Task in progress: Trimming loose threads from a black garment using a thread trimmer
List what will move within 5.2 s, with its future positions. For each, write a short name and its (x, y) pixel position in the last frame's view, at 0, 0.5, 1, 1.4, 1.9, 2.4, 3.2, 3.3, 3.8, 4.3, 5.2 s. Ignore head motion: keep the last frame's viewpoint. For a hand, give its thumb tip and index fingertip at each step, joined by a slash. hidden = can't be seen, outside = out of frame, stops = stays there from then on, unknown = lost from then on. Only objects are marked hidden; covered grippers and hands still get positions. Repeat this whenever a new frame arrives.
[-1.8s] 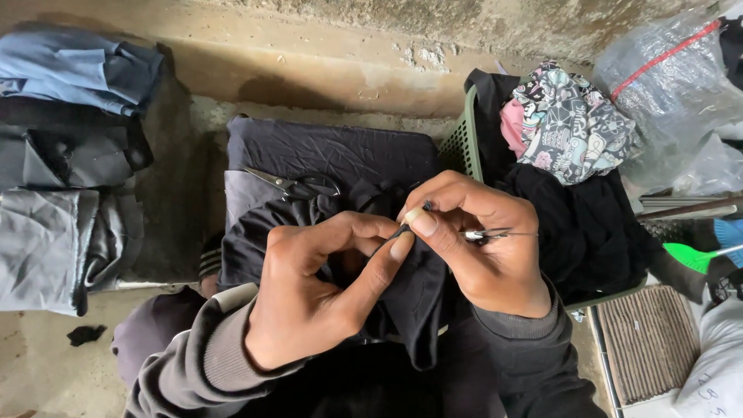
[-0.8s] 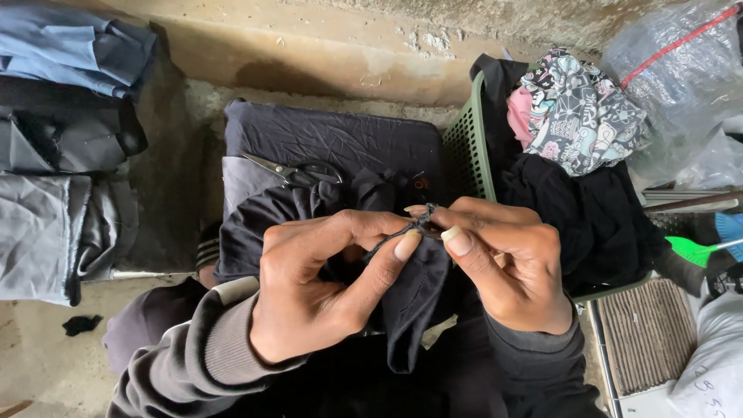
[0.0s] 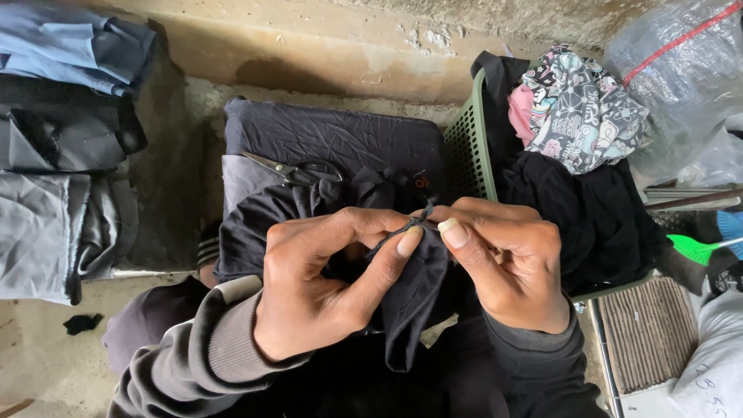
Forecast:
metal thread trimmer: hidden hidden (479, 218) (506, 219) (506, 239) (517, 260) (481, 321) (461, 326) (491, 297) (483, 246) (482, 219)
left hand: (415, 236)/(411, 227) (414, 236)/(409, 234) (413, 227)/(411, 212) (414, 236)/(413, 228) (413, 229)/(406, 218) (383, 258)/(383, 255) (394, 211)/(373, 230) (388, 219)/(394, 241) (400, 233)/(387, 264) (391, 238)/(397, 245) (385, 220)/(374, 231)
right hand: (444, 226)/(445, 249) (443, 221)/(421, 226) (424, 228)/(454, 244) (454, 213)/(452, 221) (433, 224)/(447, 222) (432, 216)/(441, 225) (431, 247)/(440, 246) (416, 251)/(426, 246) (407, 261)/(428, 244) (411, 256)/(430, 237) (434, 228)/(424, 195)

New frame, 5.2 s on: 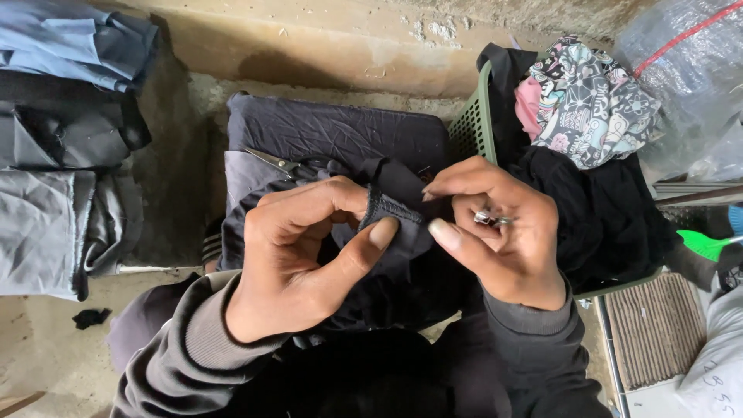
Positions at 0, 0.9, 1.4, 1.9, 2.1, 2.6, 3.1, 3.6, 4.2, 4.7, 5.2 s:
metal thread trimmer: (490, 218) (437, 219) (435, 222) (462, 214) (448, 221) (441, 227) (440, 231) stops
left hand: (390, 220)/(379, 231) (407, 236)/(390, 235) (408, 238)/(388, 241) (415, 236)/(387, 246) (418, 240)/(392, 251) (410, 243)/(402, 242) (416, 249)/(406, 244) (417, 250)/(397, 252) stops
right hand: (440, 228)/(430, 194) (452, 224)/(437, 199) (453, 228)/(437, 202) (479, 218)/(467, 189) (465, 230)/(460, 192) (461, 240)/(455, 202) (458, 244)/(452, 208) stops

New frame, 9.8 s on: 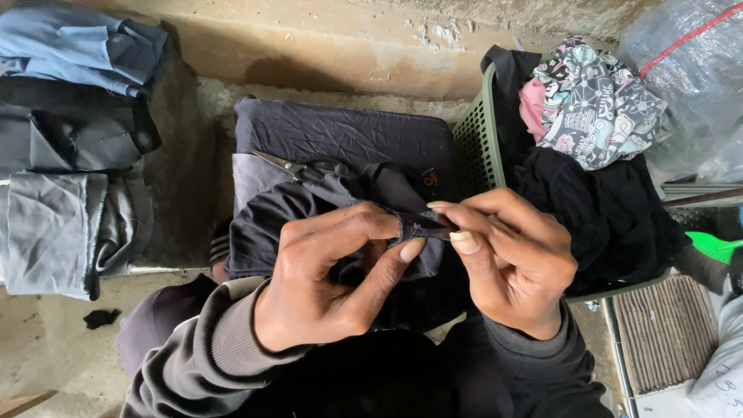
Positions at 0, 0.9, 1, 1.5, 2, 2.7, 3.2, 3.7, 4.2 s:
black garment: (388, 262) (388, 262) (388, 262) (388, 262) (393, 270) (403, 287) (426, 271) (424, 277) (430, 295)
metal thread trimmer: (439, 225) (435, 230) (435, 228) (470, 215) (485, 236) (505, 224) (630, 178) (604, 190) (563, 199)
left hand: (415, 247)/(400, 242) (415, 248)/(401, 248) (416, 248)/(401, 247) (413, 246)/(394, 246) (387, 264)/(391, 267) (402, 255)/(401, 250) (429, 283)/(409, 287) (463, 310)/(448, 325) (483, 324)/(463, 350)
right hand: (460, 234)/(451, 210) (459, 231)/(442, 214) (458, 230)/(446, 216) (481, 227)/(452, 192) (441, 255)/(417, 206) (456, 231)/(463, 227) (581, 160)/(576, 148) (553, 175)/(549, 174) (502, 201)/(495, 187)

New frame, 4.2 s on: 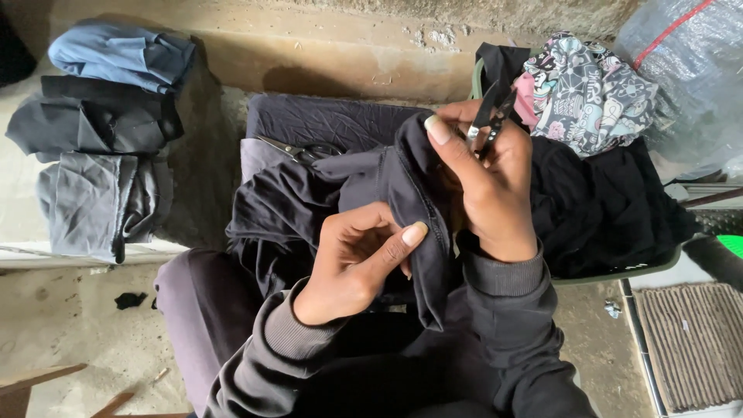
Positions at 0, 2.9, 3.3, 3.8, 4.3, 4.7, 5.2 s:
black garment: (377, 209) (343, 205) (364, 185) (352, 185) (333, 185) (329, 178) (302, 139)
metal thread trimmer: (489, 122) (466, 146) (504, 132) (463, 121) (435, 148) (407, 125) (384, 149)
left hand: (421, 231)/(406, 257) outside/(509, 417) (401, 216)/(383, 178) (389, 172)/(382, 193) (321, 108)/(297, 147) (194, 87)/(206, 59) outside/(137, 3)
right hand: (434, 124)/(436, 120) (416, 147)/(415, 142) (453, 124)/(449, 125) (423, 113)/(420, 79) (381, 149)/(389, 128) (368, 130)/(369, 125) (345, 170)/(352, 143)

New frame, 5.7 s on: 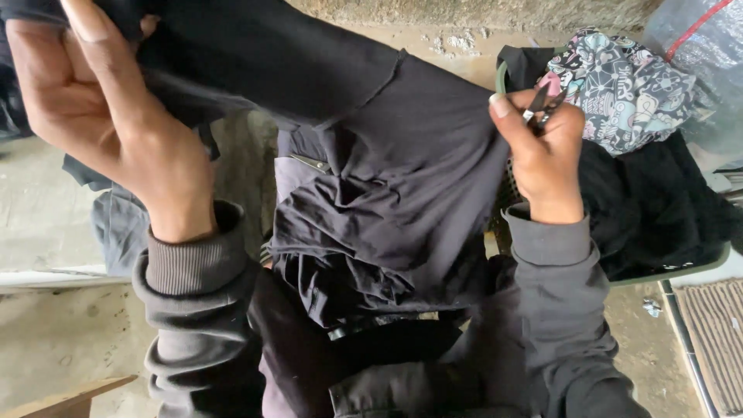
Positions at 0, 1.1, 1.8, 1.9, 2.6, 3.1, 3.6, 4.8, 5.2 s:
black garment: (377, 168) (372, 213) (365, 208) (365, 213) (390, 237) (390, 236) (385, 242) (382, 219) (383, 226)
metal thread trimmer: (540, 109) (433, 212) (424, 211) (449, 195) (523, 167) (523, 176) (533, 194) (587, 140) (565, 153)
left hand: (77, 9)/outside (356, 154)/(328, 164) (295, 165)/(300, 157) (293, 169)/(299, 157) (398, 194)/(388, 165) (410, 194)/(408, 182) (373, 196)/(372, 186) (341, 169)/(347, 164) (382, 177)/(353, 183)
right hand: (496, 99)/(494, 117) (386, 226)/(396, 196) (403, 203)/(402, 198) (424, 183)/(426, 183) (487, 167)/(487, 166) (487, 182)/(491, 184) (482, 196)/(492, 203) (531, 132)/(530, 143) (511, 143)/(511, 153)

